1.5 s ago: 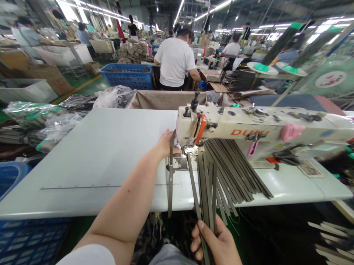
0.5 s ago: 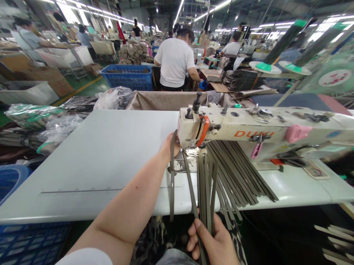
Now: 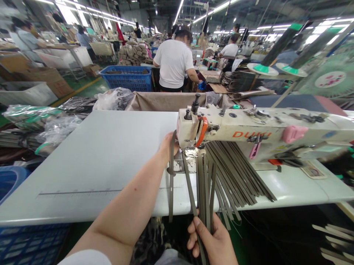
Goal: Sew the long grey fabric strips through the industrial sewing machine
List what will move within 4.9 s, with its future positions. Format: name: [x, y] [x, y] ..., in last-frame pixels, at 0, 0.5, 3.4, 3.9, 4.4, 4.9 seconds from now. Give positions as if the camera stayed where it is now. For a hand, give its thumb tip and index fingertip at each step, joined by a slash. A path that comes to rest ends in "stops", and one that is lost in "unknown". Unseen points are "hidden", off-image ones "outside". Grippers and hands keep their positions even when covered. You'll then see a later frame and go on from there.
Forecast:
long grey fabric strip: hidden hidden [190, 185] [189, 184] [189, 184] [187, 178]
left hand: [180, 140]/[183, 137] [181, 160]/[183, 139] [181, 142]/[183, 138] [181, 141]/[182, 135] [180, 151]/[182, 140] [181, 158]/[184, 140]
right hand: [193, 214]/[196, 215] [200, 216]/[196, 215] [195, 217]/[194, 217] [193, 214]/[193, 223] [195, 212]/[195, 217] [201, 220]/[195, 215]

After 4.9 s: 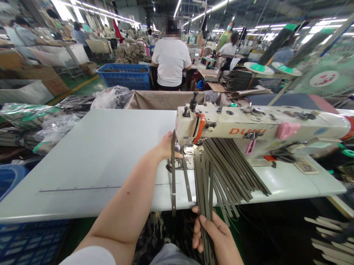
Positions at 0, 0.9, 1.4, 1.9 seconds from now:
right hand: [199, 213]/[194, 210] [198, 212]/[198, 218] [200, 211]/[196, 209] [199, 217]/[199, 222]

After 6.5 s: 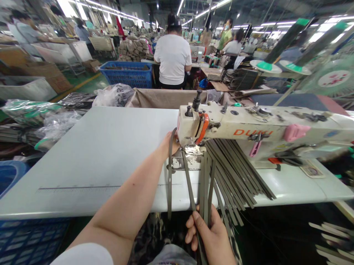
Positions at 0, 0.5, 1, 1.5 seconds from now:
right hand: [193, 208]/[196, 208] [192, 206]/[196, 209] [194, 204]/[196, 209] [200, 214]/[196, 210]

